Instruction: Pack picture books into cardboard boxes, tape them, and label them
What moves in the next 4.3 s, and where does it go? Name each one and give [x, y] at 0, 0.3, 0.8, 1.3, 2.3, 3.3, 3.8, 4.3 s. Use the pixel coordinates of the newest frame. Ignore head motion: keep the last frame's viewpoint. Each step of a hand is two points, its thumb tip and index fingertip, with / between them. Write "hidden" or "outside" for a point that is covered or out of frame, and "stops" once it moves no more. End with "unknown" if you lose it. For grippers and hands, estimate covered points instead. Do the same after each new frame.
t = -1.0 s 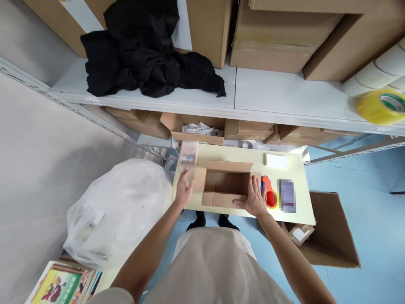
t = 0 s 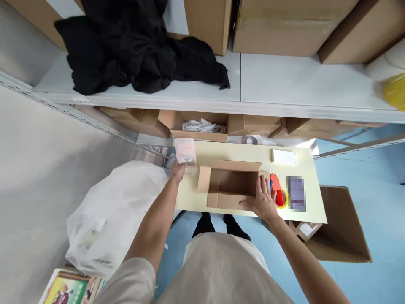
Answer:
small brown cardboard box: [232, 184] [232, 185] [233, 190] [234, 191] [237, 191] [234, 184] [233, 180] [232, 189]
pink plastic-wrapped picture book: [186, 155] [180, 161] [246, 176] [236, 185] [233, 183] [233, 183] [233, 183] hidden
left hand: [185, 162]/[183, 161] [172, 171]/[165, 164] [218, 183]/[226, 179] [222, 184]/[224, 179] [208, 195]/[204, 179] [215, 188]/[209, 177] [215, 184]/[210, 175] [214, 184]/[211, 176]
right hand: [243, 199]/[259, 178] [244, 198]/[259, 178] [242, 201]/[258, 178] [244, 200]/[259, 178] [265, 195]/[273, 179] [255, 191]/[256, 185] [250, 183]/[256, 160] [252, 191]/[244, 180]

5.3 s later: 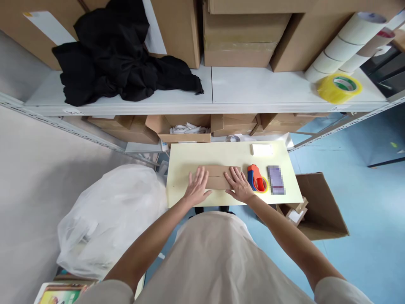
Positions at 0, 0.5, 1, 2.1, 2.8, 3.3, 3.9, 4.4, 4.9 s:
orange and blue tape dispenser: [256, 179] [256, 177] [249, 162] [228, 175] [228, 177] [232, 178] stops
left hand: [211, 190]/[208, 171] [214, 190]/[216, 176] [214, 193]/[214, 179] [211, 171]/[214, 175] [199, 177]/[199, 183] [181, 182]/[180, 186] [194, 182]/[194, 185] [194, 188]/[189, 177] [213, 200]/[205, 169]
right hand: [226, 191]/[225, 173] [250, 183]/[253, 182] [254, 167]/[256, 172] [231, 167]/[241, 173] [228, 170]/[239, 176] [232, 170]/[242, 177] stops

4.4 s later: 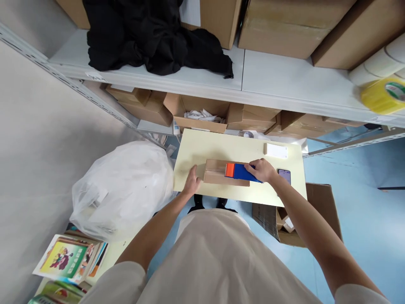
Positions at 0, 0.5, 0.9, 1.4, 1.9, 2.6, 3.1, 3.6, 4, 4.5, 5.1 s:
orange and blue tape dispenser: [243, 171] [244, 172] [270, 177] [264, 179] [268, 179] [269, 181] [271, 177] [269, 178] stops
left hand: [203, 176]/[199, 165] [221, 191]/[217, 159] [222, 189]/[218, 160] [250, 195]/[248, 166] [247, 196]/[253, 175] [249, 195]/[251, 178] [247, 176]/[246, 158] unknown
right hand: [245, 165]/[251, 173] [248, 166]/[253, 173] [272, 171]/[278, 179] [268, 172]/[272, 180] [270, 173]/[275, 177] [265, 176]/[264, 178] [272, 185]/[272, 183] [262, 187]/[266, 178] [245, 189]/[250, 173] [250, 167]/[248, 167] [246, 169]/[246, 165]

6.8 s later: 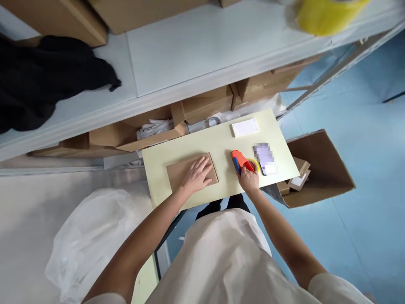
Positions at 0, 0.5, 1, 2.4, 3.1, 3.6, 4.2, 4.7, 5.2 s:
orange and blue tape dispenser: [244, 164] [248, 170] [250, 169] [238, 189] [234, 190] [233, 193] [228, 164] [227, 166] [228, 176]
left hand: [210, 180]/[213, 168] [238, 158]/[234, 155] [244, 153]/[242, 158] [215, 160]/[213, 156] [214, 165]/[213, 159] [208, 177]/[214, 172] [202, 158]/[201, 149] [209, 170]/[207, 151] [202, 160]/[193, 144]
right hand: [238, 174]/[240, 171] [254, 176]/[253, 180] [258, 173]/[255, 179] [241, 187]/[235, 197] [236, 189]/[232, 200] [235, 191]/[231, 201] [230, 154]/[229, 160] [228, 158]/[227, 164] [227, 166]/[225, 172]

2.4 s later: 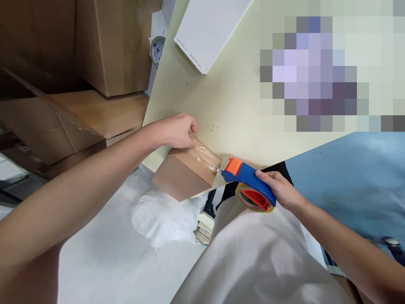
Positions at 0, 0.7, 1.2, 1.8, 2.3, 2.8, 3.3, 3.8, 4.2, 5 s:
small brown cardboard box: [187, 169] [188, 171] [187, 170] [176, 186] [162, 208] [155, 205] [146, 201] [148, 202] [149, 189] [156, 189]
orange and blue tape dispenser: [249, 183] [243, 184] [245, 185] [209, 155] [206, 166] [217, 180] [214, 177] [234, 204] [214, 150] [214, 155]
left hand: [194, 146]/[194, 133] [197, 153]/[194, 138] [193, 184]/[205, 160] [164, 166]/[161, 144] [183, 183]/[159, 156] [162, 175]/[134, 156] [175, 176]/[144, 156] [170, 172]/[139, 155] [158, 180]/[139, 164] [177, 185]/[147, 163]
right hand: [256, 172]/[251, 186] [249, 174]/[247, 190] [250, 175]/[247, 190] [208, 130]/[211, 141] [201, 149]/[208, 158] [211, 161]/[213, 170] [211, 161]/[211, 170] [229, 191]/[223, 175] [216, 137]/[214, 148] [214, 139]/[215, 151]

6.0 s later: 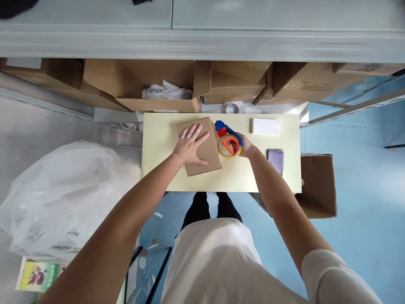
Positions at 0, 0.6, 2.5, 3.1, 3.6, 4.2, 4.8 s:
small brown cardboard box: [199, 147] [194, 146] [191, 157] [195, 159] stops
orange and blue tape dispenser: [228, 140] [227, 175] [241, 156] [267, 139] outside outside outside
left hand: [206, 164]/[208, 133] [209, 157]/[195, 131] [213, 164]/[212, 140] [197, 173]/[198, 156] [197, 174]/[199, 156] [198, 173]/[200, 155] [175, 181]/[156, 160]
right hand: [233, 135]/[229, 140] [235, 168]/[228, 171] [223, 150]/[232, 147] [288, 181]/[283, 140] outside outside [226, 184]/[236, 151]

